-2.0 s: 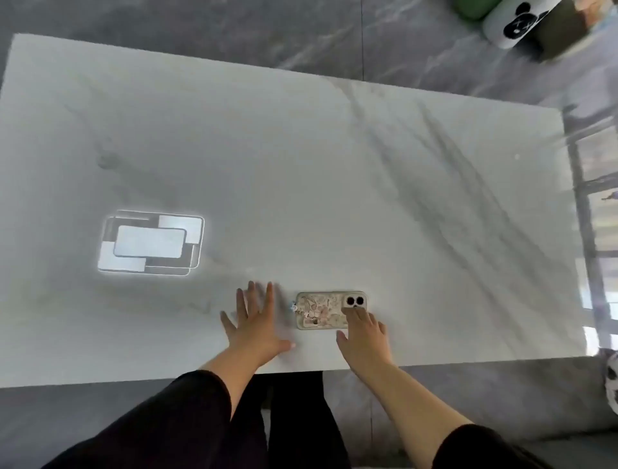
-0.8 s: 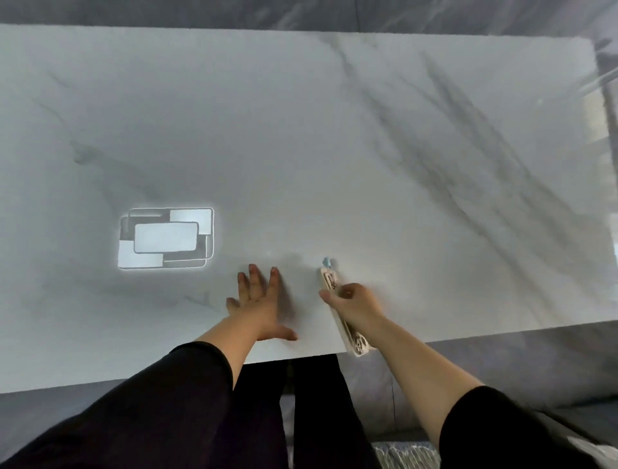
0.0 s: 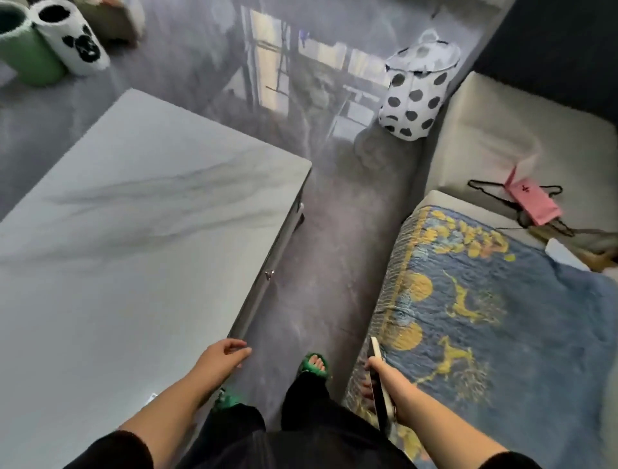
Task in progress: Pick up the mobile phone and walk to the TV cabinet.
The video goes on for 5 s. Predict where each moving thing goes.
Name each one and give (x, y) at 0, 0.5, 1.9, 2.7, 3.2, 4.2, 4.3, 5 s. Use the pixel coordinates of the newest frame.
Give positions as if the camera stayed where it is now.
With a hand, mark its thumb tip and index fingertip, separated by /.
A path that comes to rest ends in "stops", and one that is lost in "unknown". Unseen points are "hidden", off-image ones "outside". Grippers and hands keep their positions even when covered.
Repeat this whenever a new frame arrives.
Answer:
phone in beige decorated case: (380, 384) (397, 239) (289, 7) outside outside outside outside outside
left hand: (248, 354)/(246, 351) (281, 236)/(282, 241) (238, 69)/(239, 75) (107, 10)/(110, 15) outside outside outside outside
right hand: (362, 372)/(368, 376) (381, 230)/(381, 238) (277, 12)/(280, 20) outside outside outside outside outside

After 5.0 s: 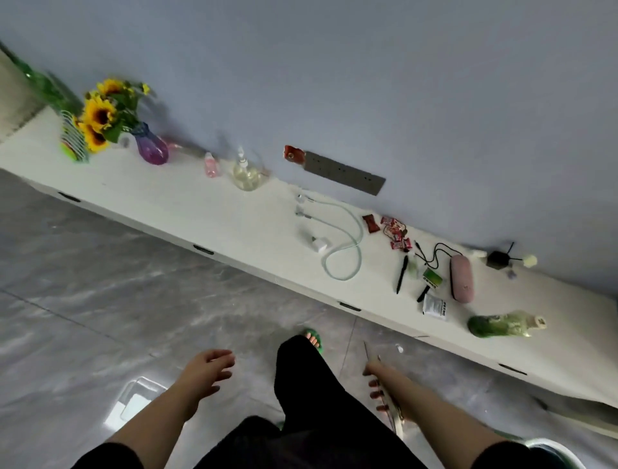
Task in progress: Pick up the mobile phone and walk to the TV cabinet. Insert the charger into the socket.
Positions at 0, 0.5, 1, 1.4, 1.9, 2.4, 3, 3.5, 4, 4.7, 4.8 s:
phone in beige decorated case: (386, 395) (318, 268) (284, 248) (289, 241) (302, 241) (288, 239) stops
white charger adapter: (321, 245) (321, 245) (321, 245) (321, 245) (321, 245) (320, 243) (310, 169) (310, 168) stops
left hand: (233, 359)/(233, 357) (237, 248)/(239, 251) (261, 239)/(259, 215) (271, 252)/(267, 212) (283, 252)/(283, 214) (271, 249)/(269, 213) stops
right hand: (362, 373)/(365, 378) (302, 253)/(305, 261) (277, 236)/(289, 240) (274, 241)/(295, 227) (285, 238)/(307, 232) (317, 253)/(326, 237) (310, 170)/(307, 171) (311, 169)/(307, 170) (313, 169)/(308, 169) (313, 167)/(312, 169) (313, 168)/(316, 171)

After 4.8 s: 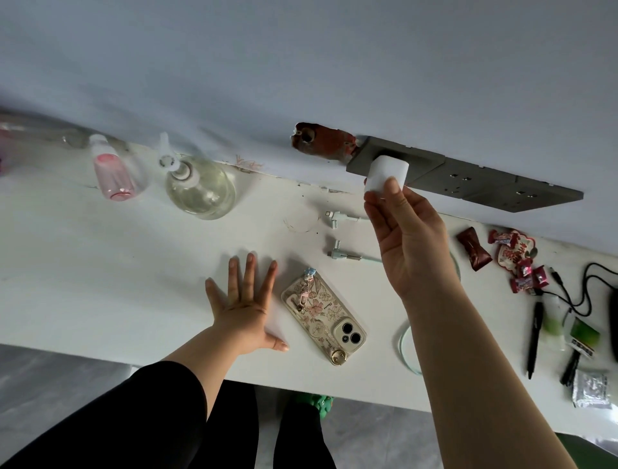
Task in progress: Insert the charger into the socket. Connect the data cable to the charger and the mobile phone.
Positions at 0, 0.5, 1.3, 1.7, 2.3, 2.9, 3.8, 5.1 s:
pale green data cable: (406, 334) (406, 334) (458, 287) (403, 338) (403, 347) (402, 349) (429, 283) (419, 298)
left hand: (291, 352)/(269, 261) (292, 351)/(269, 260) (290, 353)/(269, 261) (292, 352)/(268, 261) (292, 351)/(269, 261) (292, 352)/(269, 260) (292, 352)/(270, 260) (330, 348)/(328, 292)
right hand: (392, 183)/(393, 185) (395, 179)/(384, 184) (342, 222)/(345, 225) (385, 216)/(367, 224) (383, 211)/(363, 212) (380, 203)/(362, 205) (339, 261)/(345, 251) (389, 343)/(392, 348)

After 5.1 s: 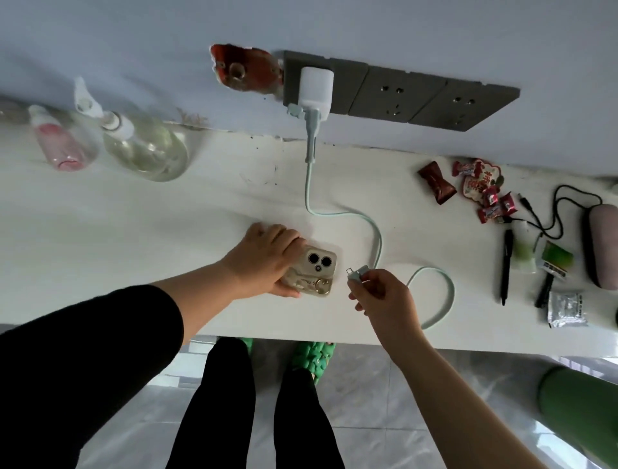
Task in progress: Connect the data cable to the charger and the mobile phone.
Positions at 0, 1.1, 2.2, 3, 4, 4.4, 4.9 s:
phone in beige decorated case: (295, 267) (190, 203) (210, 211) (214, 213) (221, 259) (235, 235) (234, 227)
pale green data cable: (375, 230) hidden outside outside (294, 249) stops
left hand: (297, 293)/(293, 242) (45, 139)/(194, 66) (99, 165)/(222, 109) (85, 172)/(255, 137) (159, 230)/(208, 237) (193, 211)/(222, 231) (197, 207)/(224, 235)

